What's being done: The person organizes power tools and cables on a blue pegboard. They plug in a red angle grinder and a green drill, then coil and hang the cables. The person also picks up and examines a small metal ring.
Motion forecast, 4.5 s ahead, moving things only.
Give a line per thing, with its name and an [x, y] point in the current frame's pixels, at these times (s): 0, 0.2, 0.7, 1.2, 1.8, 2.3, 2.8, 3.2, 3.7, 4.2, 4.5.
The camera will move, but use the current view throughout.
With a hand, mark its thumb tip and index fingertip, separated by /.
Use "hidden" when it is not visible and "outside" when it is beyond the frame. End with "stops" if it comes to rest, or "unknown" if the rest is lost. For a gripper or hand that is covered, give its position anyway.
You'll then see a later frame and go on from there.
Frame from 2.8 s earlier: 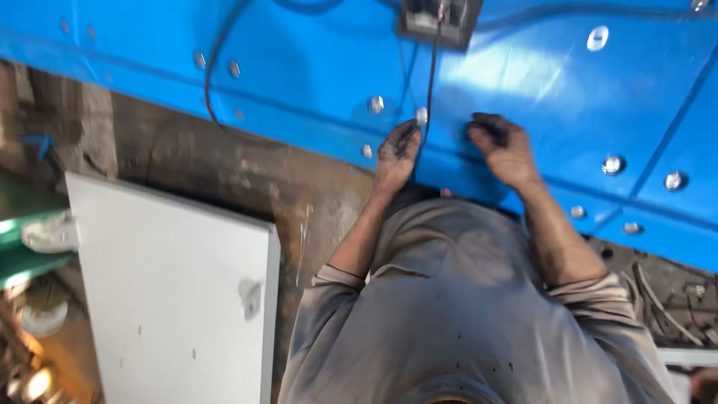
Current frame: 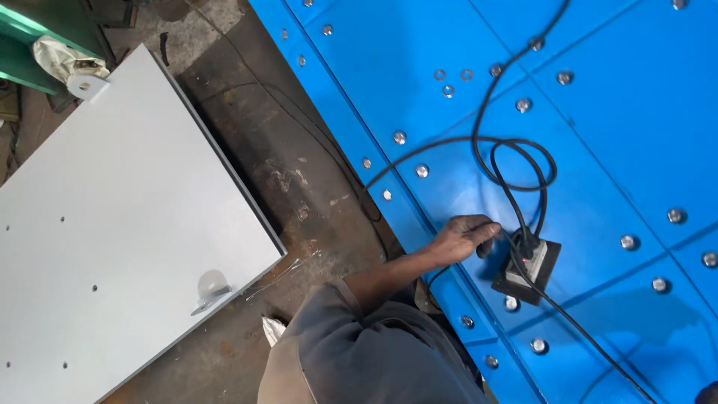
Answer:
black and white socket box: [527, 266] [527, 266] [482, 209] [451, 185] [428, 121] [428, 112] [436, 92] [450, 91] [434, 103] stops
red corded trim router: hidden hidden [563, 312] [563, 312] [563, 312] [457, 242] [462, 247] [471, 240] [473, 236] [442, 225] [438, 162]
left hand: [495, 225]/[497, 237] [471, 196]/[474, 208] [438, 159]/[443, 173] [418, 125]/[420, 140] [388, 72]/[393, 88] [395, 86]/[396, 97] [422, 113]/[421, 117] [418, 87]/[417, 101] [373, 180]/[382, 172] [406, 201]/[434, 190] [410, 171]/[449, 167]
right hand: [697, 372]/[701, 371] [628, 281]/[630, 283] [494, 189]/[501, 185] [460, 136]/[462, 142] [400, 109]/[408, 104] [433, 207]/[477, 200] [444, 212]/[477, 213] [449, 211]/[477, 214] [454, 214]/[489, 211] [426, 212]/[425, 177] [425, 212]/[469, 202]

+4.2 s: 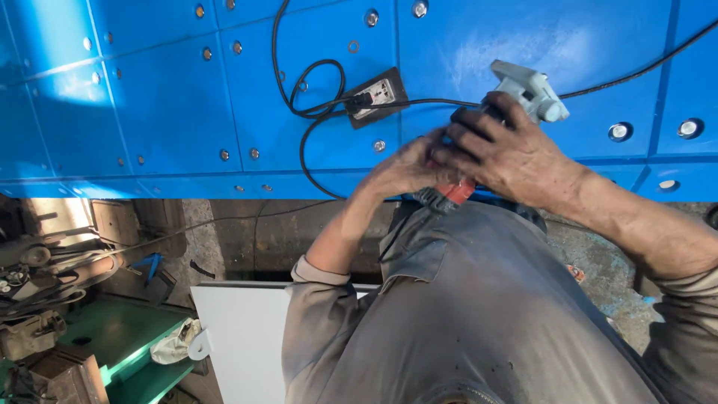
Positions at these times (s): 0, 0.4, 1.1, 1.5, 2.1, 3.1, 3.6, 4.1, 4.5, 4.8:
red corded trim router: [488, 140] [424, 111] [388, 92] [450, 139] [438, 141] [397, 97] [440, 160] [443, 177] [372, 91] [394, 112]
left hand: [449, 181]/[454, 143] [425, 168]/[442, 119] [389, 139]/[351, 93] [433, 186]/[407, 134] [427, 188]/[395, 139] [409, 109]/[411, 104] [409, 185]/[407, 135] [405, 197]/[404, 152] [383, 94]/[382, 85] [401, 127]/[405, 123]
right hand: [473, 168]/[438, 151] [474, 171]/[494, 122] unknown

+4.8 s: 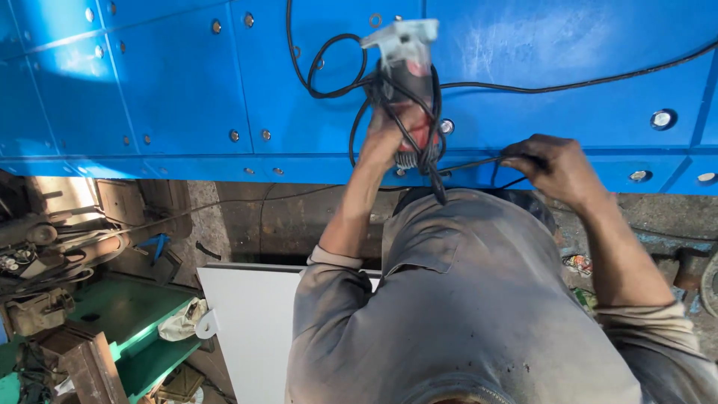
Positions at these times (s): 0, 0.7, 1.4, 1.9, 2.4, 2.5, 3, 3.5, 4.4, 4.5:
red corded trim router: [408, 92] [448, 157] [435, 96] [421, 47] [456, 60] [466, 65] [459, 64] [456, 73] [475, 85] [476, 83]
left hand: [420, 107]/[423, 104] [414, 180]/[427, 129] [426, 137]/[412, 86] [428, 50]/[435, 49] [465, 82]/[463, 84] [472, 88]/[468, 84] [470, 86]/[467, 87] [464, 94]/[460, 92] [481, 103]/[483, 104] [481, 100]/[485, 106]
right hand: [504, 167]/[502, 157] [491, 125]/[491, 106] [503, 122]/[503, 125] [465, 148]/[463, 137] [493, 101]/[502, 88] [493, 96]/[497, 84] [493, 111]/[496, 87] [493, 114]/[500, 90] [515, 127]/[531, 105] [513, 130]/[519, 113]

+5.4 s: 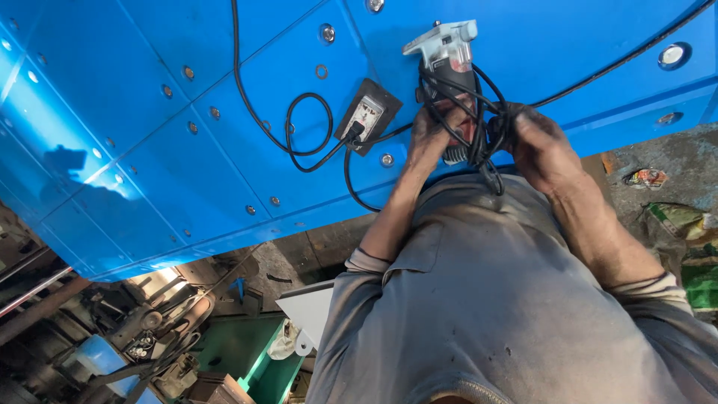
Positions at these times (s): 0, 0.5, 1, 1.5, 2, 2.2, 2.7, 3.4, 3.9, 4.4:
black and white socket box: [367, 117] [367, 117] [367, 117] [361, 119] [359, 129] stops
red corded trim router: [452, 88] [498, 23] outside outside stops
black plug and cord of die grinder: [350, 135] [350, 135] [350, 142] [352, 140] [315, 98] [233, 136] [277, 132] stops
left hand: [466, 106]/[469, 102] [443, 94]/[439, 73] [352, 144]/[343, 139] [353, 141]/[346, 141] [287, 144]/[288, 144] [207, 178]/[218, 170] [261, 179]/[230, 181] [329, 261]/[345, 250] [220, 284]/[244, 270] [320, 216]/[354, 188]
right hand: [514, 118]/[497, 107] [530, 65]/[540, 50] [465, 73]/[469, 41] [376, 129]/[362, 119] [396, 136]/[365, 127] [390, 142]/[373, 119] [395, 153]/[393, 147] [481, 192]/[474, 180] outside [423, 190]/[430, 176]

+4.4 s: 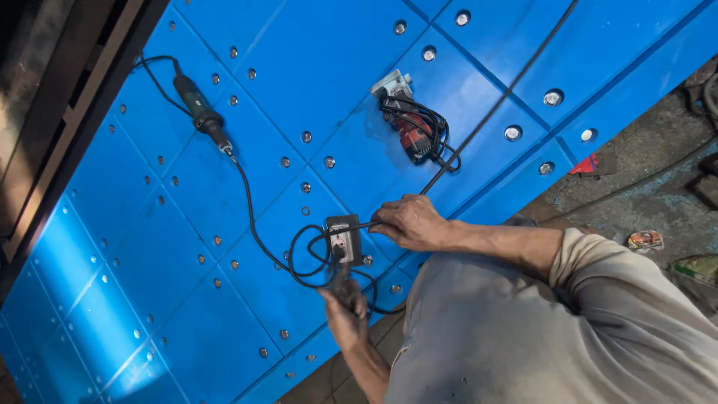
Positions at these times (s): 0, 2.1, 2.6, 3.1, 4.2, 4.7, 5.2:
green and silver corded impact wrench: hidden [580, 11] [585, 7] outside [356, 279] [341, 281] [354, 273]
right hand: [374, 235]/[378, 227] [553, 46]/[588, 30] [568, 14]/[601, 5] [588, 44]/[596, 47] [422, 271]/[405, 251] [550, 143]/[543, 131] [327, 249]/[303, 235]

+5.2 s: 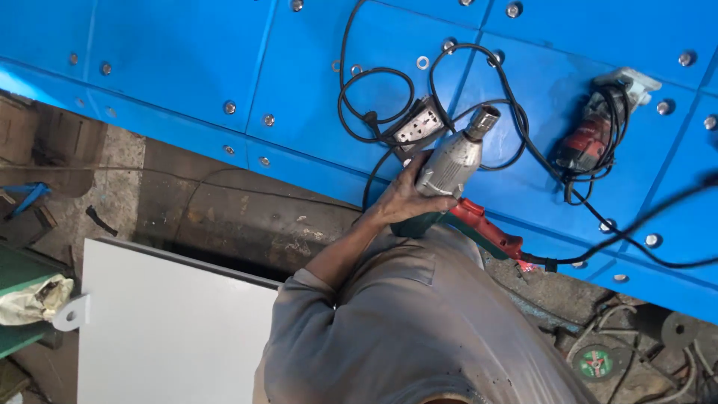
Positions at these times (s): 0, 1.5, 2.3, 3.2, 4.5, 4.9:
green and silver corded impact wrench: [442, 180] [368, 158] [416, 165] [406, 174] [382, 157] [382, 157]
left hand: [449, 204]/[440, 151] [357, 156]/[372, 141] [416, 195]/[411, 134] [399, 175]/[405, 147] [369, 153]/[373, 141] [361, 147]/[386, 144]
right hand: [590, 185]/[573, 139] [487, 186]/[484, 174] [471, 135]/[465, 128] [547, 160]/[543, 139] [496, 252]/[491, 242] [475, 186]/[476, 174]

